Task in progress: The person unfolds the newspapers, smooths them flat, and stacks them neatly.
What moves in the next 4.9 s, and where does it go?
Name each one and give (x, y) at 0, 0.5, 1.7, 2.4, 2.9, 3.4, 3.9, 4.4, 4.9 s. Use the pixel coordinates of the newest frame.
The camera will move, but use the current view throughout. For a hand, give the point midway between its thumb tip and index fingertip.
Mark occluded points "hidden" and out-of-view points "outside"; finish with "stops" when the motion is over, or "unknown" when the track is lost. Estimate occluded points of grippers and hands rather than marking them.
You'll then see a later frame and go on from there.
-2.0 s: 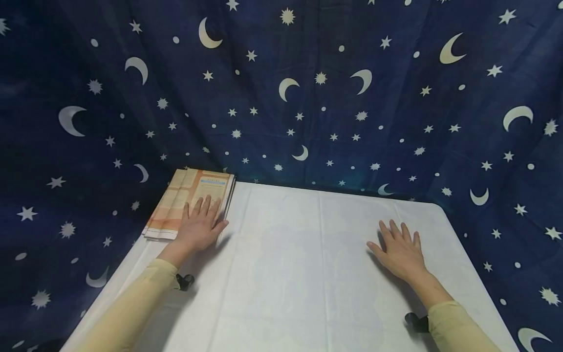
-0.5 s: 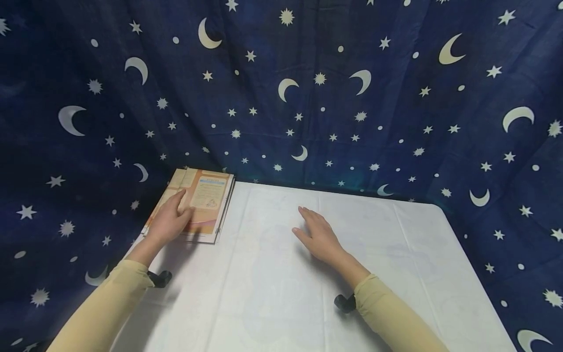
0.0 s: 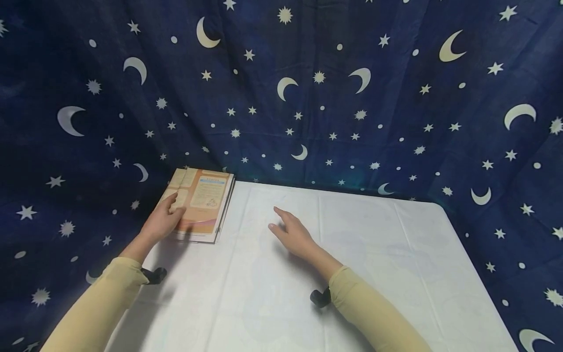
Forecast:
orange-backed newspaper: (201, 202) (201, 202) (201, 203) (206, 200) (229, 197) (261, 201) (296, 212) (328, 229) (342, 239)
left hand: (180, 199) (174, 202) (162, 213) (179, 211) (201, 210) (239, 217) (274, 230) (304, 246) (318, 250)
right hand: (274, 216) (251, 219) (225, 228) (228, 227) (247, 216) (285, 212) (321, 224) (354, 242) (370, 251)

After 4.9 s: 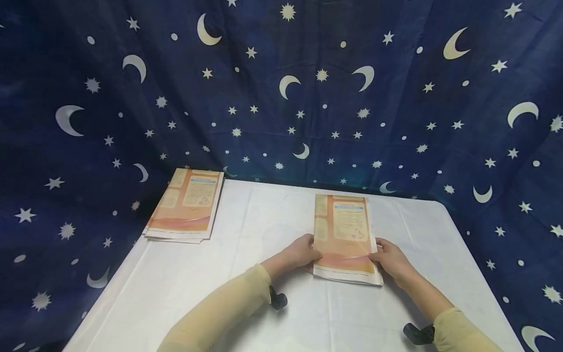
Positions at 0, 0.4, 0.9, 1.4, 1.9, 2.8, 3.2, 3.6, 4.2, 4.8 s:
orange-backed newspaper: (345, 238) (347, 240) (346, 241) (344, 241) (344, 240) (340, 231) (329, 231) (310, 229) (312, 235) (314, 238)
left hand: (322, 249) (324, 248) (325, 255) (323, 258) (323, 258) (320, 235) (312, 209) (294, 204) (260, 224) (257, 230)
right hand: (373, 250) (375, 251) (377, 249) (380, 245) (376, 249) (369, 227) (336, 220) (309, 226) (374, 231) (381, 241)

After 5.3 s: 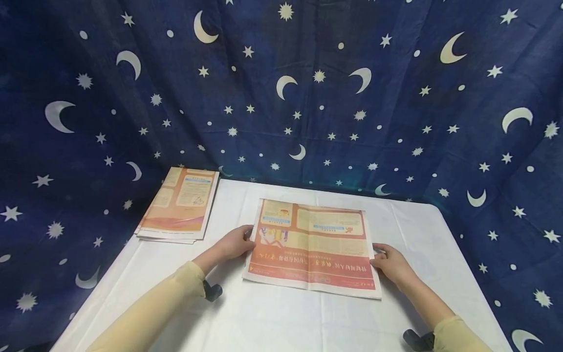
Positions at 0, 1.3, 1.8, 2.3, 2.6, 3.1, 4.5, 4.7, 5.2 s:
left hand: (255, 237) (252, 244) (260, 238) (261, 236) (261, 231) (260, 227) (263, 222) (264, 216) (263, 211)
right hand: (377, 255) (378, 261) (378, 260) (376, 250) (373, 245) (371, 245) unknown

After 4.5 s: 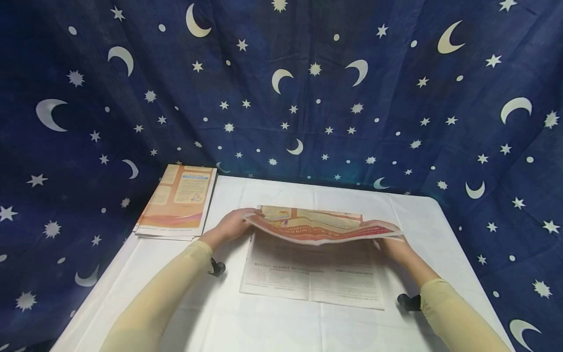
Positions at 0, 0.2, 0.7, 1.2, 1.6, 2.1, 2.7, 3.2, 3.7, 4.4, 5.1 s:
orange-backed newspaper: (315, 249) (314, 250) (314, 233) (315, 231) (319, 236) (322, 244) (334, 253) (334, 254) (334, 256) (337, 259) (337, 263)
left hand: (261, 218) (261, 212) (261, 207) (262, 206) (264, 211) (270, 218) (277, 227) (278, 227) (287, 220) (340, 258) (340, 258)

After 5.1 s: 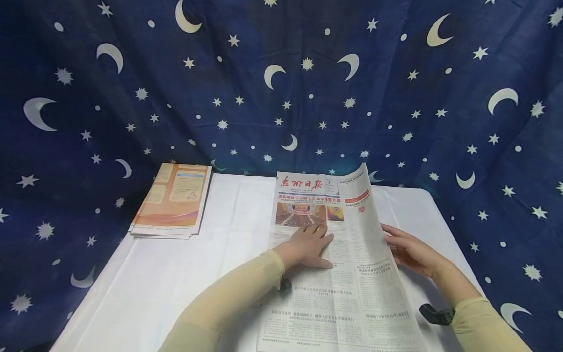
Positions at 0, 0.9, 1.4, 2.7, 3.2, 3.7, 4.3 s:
orange-backed newspaper: (333, 256) (331, 258) (333, 257) (340, 253) (332, 254) (324, 253) (315, 254)
right hand: (384, 232) (373, 231) (371, 235) (375, 244) (393, 244) (412, 247) (425, 247)

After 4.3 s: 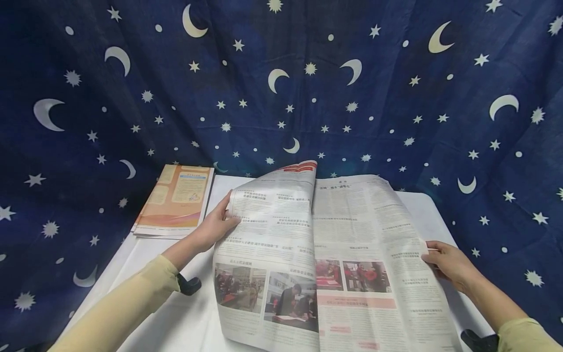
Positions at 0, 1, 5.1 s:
orange-backed newspaper: (317, 256) (317, 258) (332, 261)
left hand: (237, 203) (223, 209) (241, 234)
right hand: (426, 251) (451, 259) (461, 256)

